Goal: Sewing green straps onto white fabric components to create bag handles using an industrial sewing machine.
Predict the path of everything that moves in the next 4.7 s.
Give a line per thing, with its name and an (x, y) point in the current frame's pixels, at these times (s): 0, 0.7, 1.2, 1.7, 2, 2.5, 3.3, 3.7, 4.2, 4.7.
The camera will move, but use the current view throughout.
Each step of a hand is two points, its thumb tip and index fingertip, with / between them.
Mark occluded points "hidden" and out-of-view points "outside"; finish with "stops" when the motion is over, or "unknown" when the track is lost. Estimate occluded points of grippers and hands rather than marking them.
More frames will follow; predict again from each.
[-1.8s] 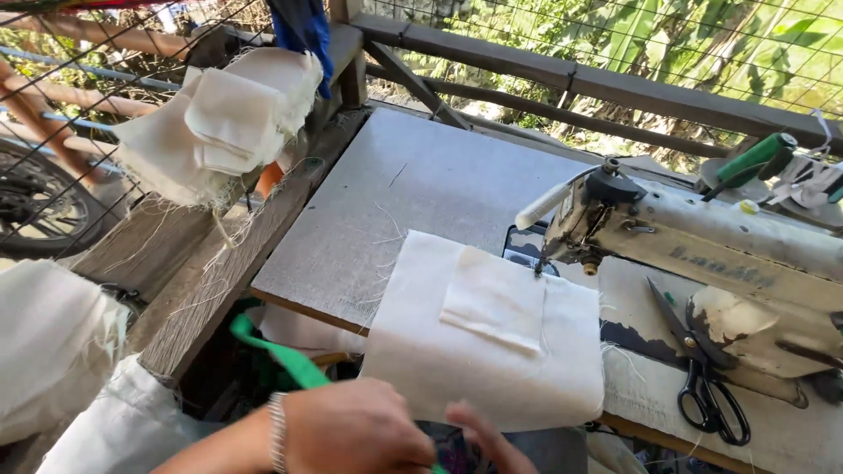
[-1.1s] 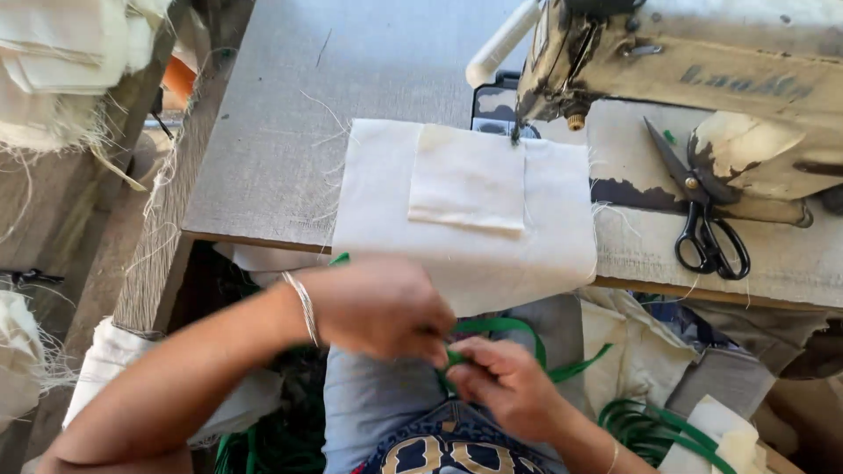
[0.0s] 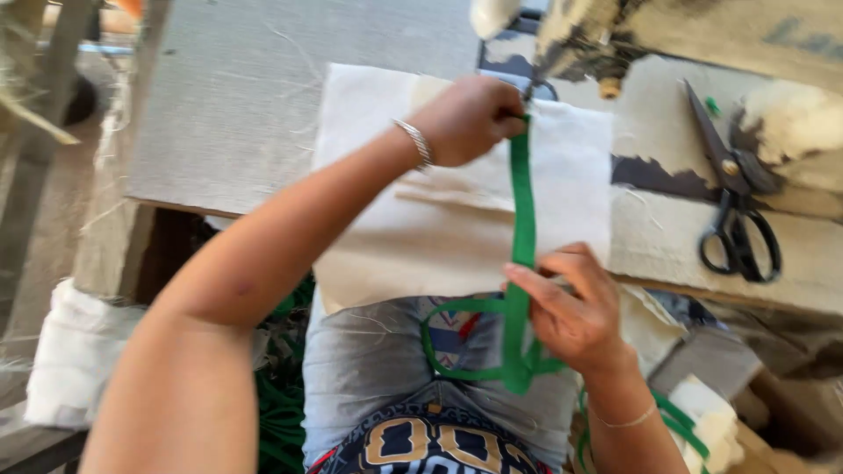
white fabric panel with pocket: (461, 190) (464, 209) (463, 207) (461, 207) (458, 217) (457, 210) (462, 175) (460, 171) (459, 168) (470, 152)
long green strap: (520, 276) (517, 283) (532, 276) (526, 274) (522, 273) (525, 265) (517, 285) (518, 285) (517, 277) (512, 245)
left hand: (520, 128)/(513, 133) (520, 173)/(530, 142) (520, 168)/(533, 133) (517, 165)/(530, 137) (508, 193)/(529, 140) (506, 188)/(528, 146) (489, 251)/(509, 221) (481, 260)/(511, 243) (481, 260)/(510, 237) (485, 211)/(510, 185)
right hand: (520, 280)/(511, 264) (535, 242)/(518, 225) (534, 228)/(534, 206) (538, 224)/(524, 207) (541, 230)/(519, 212) (539, 228)/(519, 209) (499, 272)/(509, 239) (518, 269)/(508, 245) (519, 259)/(505, 238) (519, 215)/(512, 194)

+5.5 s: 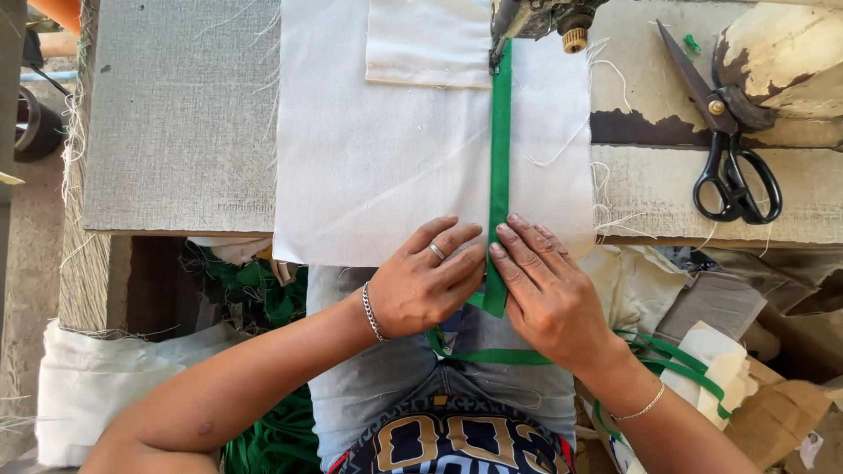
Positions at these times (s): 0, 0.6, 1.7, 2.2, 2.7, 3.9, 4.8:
white fabric panel with pocket: (435, 121) (427, 113) (435, 45) (442, 48) (427, 36) (426, 36) (414, 43)
long green strap: (498, 237) (496, 225) (500, 214) (497, 187) (513, 180) (499, 201) (498, 201)
left hand: (482, 271)/(487, 265) (477, 246)/(491, 233) (482, 214)/(492, 176) (424, 17)/(429, 5) (415, 42)/(424, 10) (482, 120)/(494, 35) (484, 117)/(496, 23)
right hand: (499, 269)/(485, 245) (493, 243)/(482, 224) (500, 177)/(488, 160) (495, 216)/(487, 187) (506, 219)/(501, 198) (486, 229)/(498, 163) (488, 217)/(501, 147)

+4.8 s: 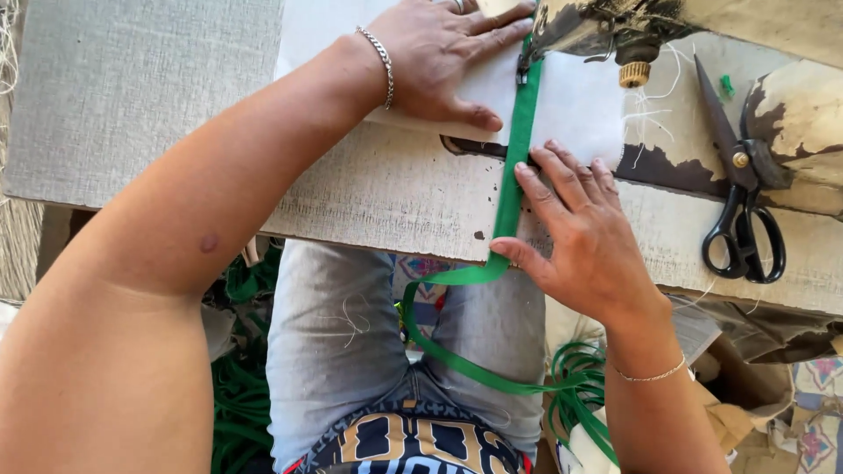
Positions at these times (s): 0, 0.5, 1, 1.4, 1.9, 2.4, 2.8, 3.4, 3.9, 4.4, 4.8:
white fabric panel with pocket: (441, 33) (369, 68) (493, 193) (499, 203) (550, 203) (563, 203) (568, 203) (554, 189) (578, 181) (588, 200) (598, 196)
long green strap: (506, 224) (590, 240) (472, 112) (470, 149) (500, 160) (508, 163) (510, 165) (505, 167) (515, 162) (514, 185) (519, 174)
left hand: (504, 129)/(533, 25) (524, 155)/(508, 49) (487, 170)/(487, 112) (487, 177)/(504, 120) (501, 182)/(510, 114) (510, 184)/(515, 113) (507, 195)/(521, 136) (506, 195)/(524, 124) (478, 352)/(497, 271) (474, 320)/(481, 312) (473, 310)/(482, 309)
right hand: (496, 244)/(520, 168) (592, 185)/(600, 163) (605, 54)/(605, 65) (533, 202)/(563, 129) (532, 134)/(542, 72) (522, 141)/(534, 65) (525, 143)/(535, 67) (523, 131)/(537, 58) (483, 346)/(503, 258) (492, 315)/(483, 292) (500, 317)/(489, 291)

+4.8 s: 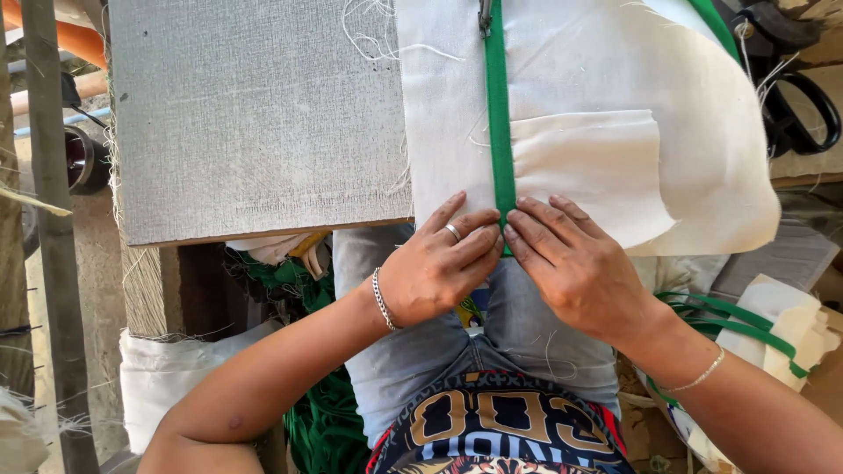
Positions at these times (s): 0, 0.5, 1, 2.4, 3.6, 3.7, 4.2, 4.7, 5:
white fabric panel with pocket: (580, 108) (575, 86) (563, 55) (672, 24) (374, 184) (450, 215) (529, 197) (485, 184) (511, 170)
long green strap: (499, 112) (497, 97) (498, 84) (649, 220) (434, 127) (537, 237) (578, 264) (337, 251) (379, 344)
left hand: (490, 249)/(501, 247) (482, 222)/(497, 218) (494, 201)/(497, 159) (474, 70)/(480, 23) (460, 243)/(436, 163) (506, 247)/(499, 195) (426, 216)/(415, 130) (295, 226)/(271, 171) (384, 282)/(380, 216)
right hand: (518, 250)/(503, 229) (512, 227)/(498, 205) (500, 198)/(505, 151) unknown

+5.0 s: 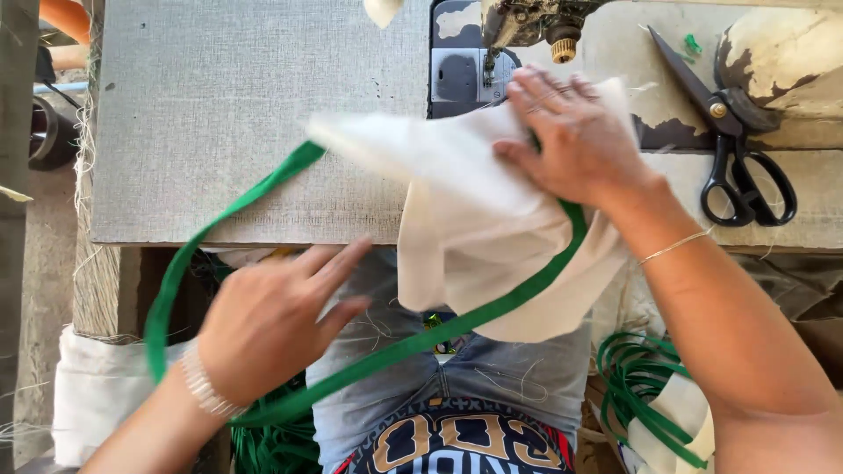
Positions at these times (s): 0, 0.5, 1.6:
white fabric panel with pocket: (501, 211) (563, 223) (511, 203)
long green strap: (356, 373) (441, 358) (438, 340)
left hand: (367, 309)/(371, 243) (522, 261)/(529, 196) (352, 322)/(340, 297)
right hand: (492, 151)/(502, 92) (596, 161)/(625, 105) (543, 168)/(550, 109)

